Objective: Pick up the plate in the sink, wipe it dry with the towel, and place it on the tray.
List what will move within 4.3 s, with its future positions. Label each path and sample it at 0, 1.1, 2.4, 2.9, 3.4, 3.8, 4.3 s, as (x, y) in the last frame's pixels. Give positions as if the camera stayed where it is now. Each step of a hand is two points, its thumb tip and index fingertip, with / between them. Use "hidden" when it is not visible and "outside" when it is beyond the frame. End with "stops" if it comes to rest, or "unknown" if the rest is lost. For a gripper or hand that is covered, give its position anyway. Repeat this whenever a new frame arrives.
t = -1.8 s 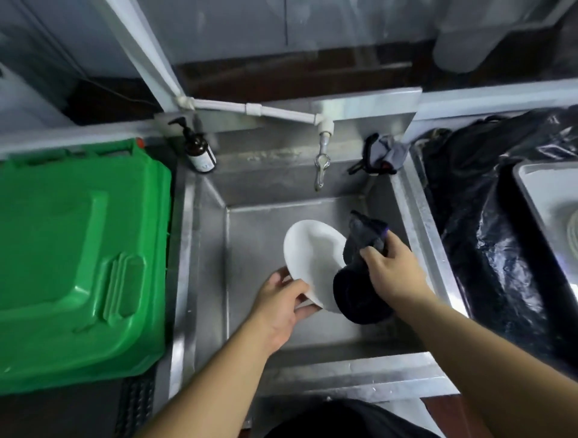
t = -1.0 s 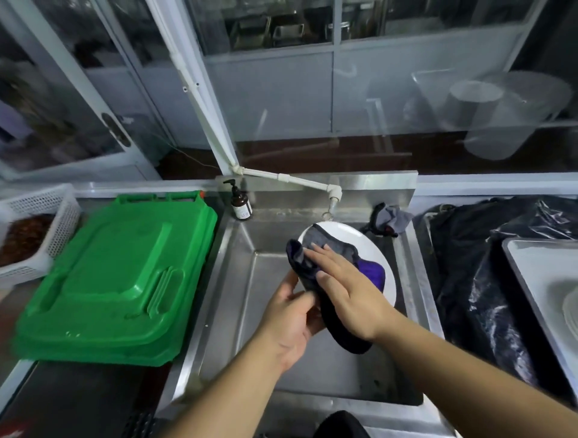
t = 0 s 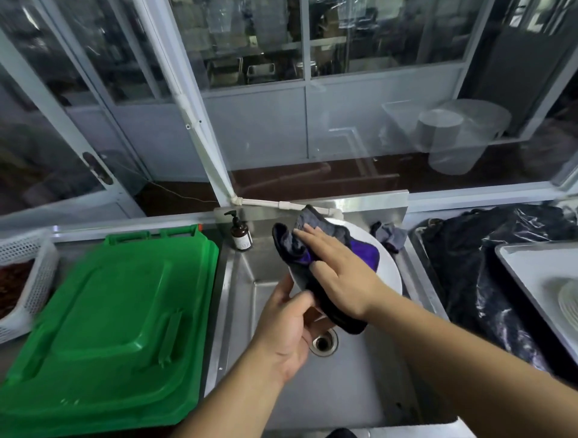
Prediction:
white plate: (348, 268) (324, 265) (332, 282) (334, 247) (329, 255) (329, 274) (338, 253)
purple and gray towel: (325, 260) (363, 257) (376, 290) (358, 291) (357, 285) (371, 290) (360, 298)
left hand: (323, 297)/(324, 262) (287, 247)/(298, 261) (302, 250)/(310, 255) (325, 254)/(331, 258) (294, 237)/(306, 246) (302, 241)/(308, 244) (321, 260)/(328, 249)
right hand: (316, 263)/(296, 229) (349, 238)/(351, 239) (363, 267)/(362, 268) (353, 266)/(342, 270) (357, 255)/(353, 257) (361, 266)/(362, 264) (356, 277)/(344, 280)

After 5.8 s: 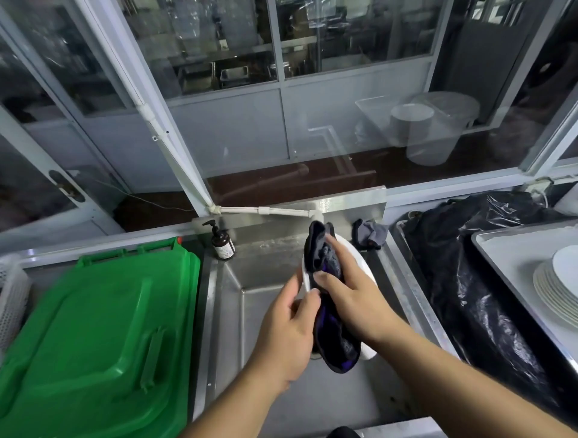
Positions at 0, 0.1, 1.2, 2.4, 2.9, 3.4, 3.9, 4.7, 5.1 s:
white plate: (348, 284) (330, 285) (316, 274) (302, 284) (308, 294) (311, 275) (300, 263) (304, 277) (303, 275)
purple and gray towel: (330, 298) (331, 287) (356, 323) (353, 295) (359, 296) (353, 300) (334, 293) (348, 302) (355, 289)
left hand: (319, 291)/(321, 266) (321, 291)/(318, 259) (272, 274)/(278, 275) (285, 297)/(289, 274) (277, 261)/(287, 261) (296, 280)/(297, 269) (280, 264)/(282, 254) (285, 281)/(289, 263) (265, 252)/(278, 248)
right hand: (318, 275)/(315, 239) (320, 258)/(323, 231) (348, 261)/(332, 265) (343, 263)/(326, 273) (348, 267)/(334, 276) (346, 272)/(330, 277) (334, 264)/(319, 268) (341, 272)/(326, 275) (346, 254)/(331, 261)

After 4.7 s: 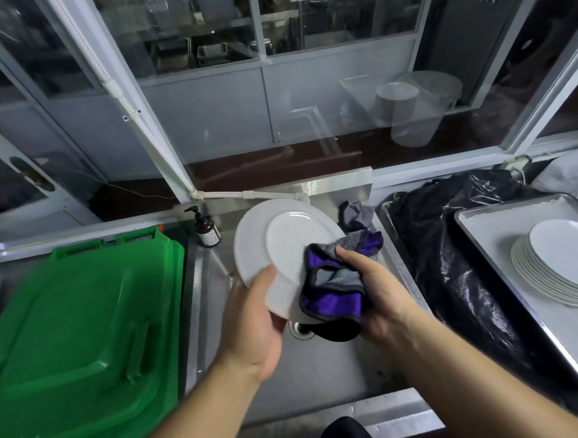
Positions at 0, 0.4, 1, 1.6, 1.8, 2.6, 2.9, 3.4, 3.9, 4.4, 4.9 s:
white plate: (291, 260) (290, 259) (291, 262) (301, 248) (298, 244) (307, 270) (317, 252) (323, 254) (325, 273) (421, 331) outside
purple and gray towel: (336, 284) (344, 270) (345, 271) (354, 261) (340, 275) (331, 252) (331, 293) (371, 299) (383, 338) (486, 435) outside
left hand: (271, 266)/(275, 247) (249, 236)/(263, 232) (252, 233)/(264, 229) (265, 256)/(279, 243) (289, 261)/(297, 253) (310, 290)/(314, 299) (307, 299)/(310, 298) (306, 311)/(321, 279) (265, 280)/(280, 264) (352, 307)/(372, 299) outside
right hand: (329, 254)/(314, 257) (333, 235)/(319, 243) (331, 238)/(318, 247) (339, 231)/(333, 238) (331, 247)/(332, 248) (321, 214)/(323, 217) (330, 253)/(318, 255) (357, 250)/(339, 258) (368, 286)/(353, 276) (481, 357)/(481, 355) outside

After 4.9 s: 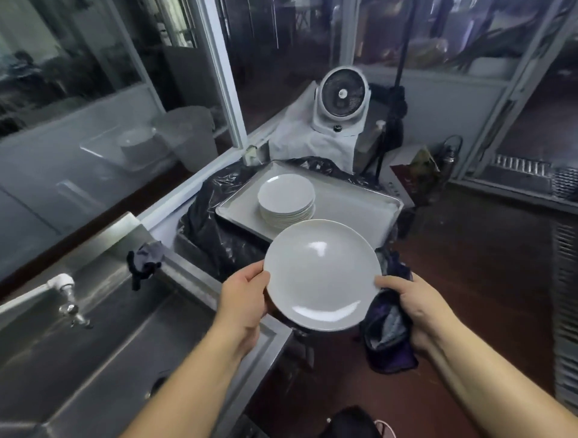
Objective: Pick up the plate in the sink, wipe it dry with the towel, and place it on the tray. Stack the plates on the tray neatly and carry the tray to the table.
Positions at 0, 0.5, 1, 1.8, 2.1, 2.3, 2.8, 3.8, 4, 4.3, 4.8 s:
white plate: (322, 275) (421, 244) (395, 203) (315, 184) (296, 186) (292, 192) stops
purple and gray towel: (388, 321) (493, 284) (454, 224) (354, 174) (331, 179) (326, 183) (324, 183) (328, 206) (318, 224) (305, 260) (278, 315)
left hand: (268, 279)/(284, 262) (377, 245)/(393, 230) (358, 204)/(365, 194) (295, 197)/(293, 188) (278, 199)/(279, 187) (276, 204)/(275, 195) (273, 209)/(275, 206) (326, 207)/(323, 214) (319, 232)/(304, 231) (297, 261)/(286, 258) (274, 328)/(260, 326)
right hand: (373, 284)/(370, 275) (476, 250)/(475, 240) (437, 207)/(438, 197) (340, 169)/(333, 163) (315, 172)/(312, 169) (310, 176)/(309, 174) (309, 178)/(307, 175) (315, 186)/(310, 195) (307, 198)/(302, 212) (292, 245)/(291, 250) (278, 291)/(280, 296)

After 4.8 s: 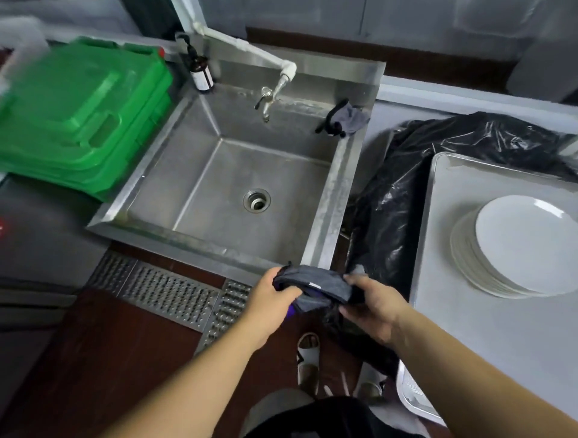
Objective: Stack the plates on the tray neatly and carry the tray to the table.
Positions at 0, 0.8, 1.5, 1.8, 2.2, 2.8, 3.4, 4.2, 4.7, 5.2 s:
white plate: (530, 244) (530, 244) (530, 244) (530, 244) (530, 244) (524, 243) (522, 244) (572, 299) outside outside
purple and gray towel: (318, 287) (307, 283) (290, 274) stops
stack of white plates: (515, 250) (515, 250) (515, 250) (515, 250) (515, 250) (512, 252) (511, 253) (557, 306) outside outside
left hand: (297, 290)/(295, 273) (278, 271)/(274, 253) (358, 263)/(362, 247) (401, 267)/(401, 251) (446, 265)/(439, 249) (475, 216)/(472, 230) (496, 220)/(477, 233) (541, 256)/(518, 263) outside/(536, 334) outside
right hand: (342, 280)/(340, 283) (333, 283)/(337, 307) (492, 313)/(480, 326) (555, 320)/(543, 332) outside (577, 238)/(548, 258) (549, 242)/(531, 246) outside outside outside

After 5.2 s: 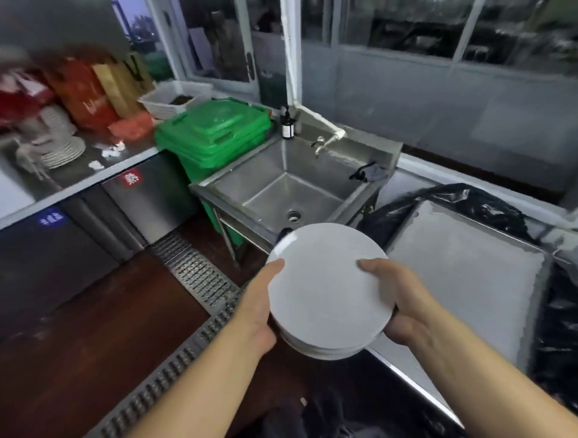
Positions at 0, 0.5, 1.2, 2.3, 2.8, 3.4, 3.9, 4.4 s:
white plate: (331, 285) (110, 327) outside hidden hidden hidden hidden hidden
stack of white plates: (330, 296) (124, 333) outside hidden hidden hidden hidden hidden
left hand: (285, 261)/(297, 264) (48, 325)/(66, 316) outside unknown
right hand: (357, 264)/(354, 265) (125, 294)/(134, 291) outside unknown

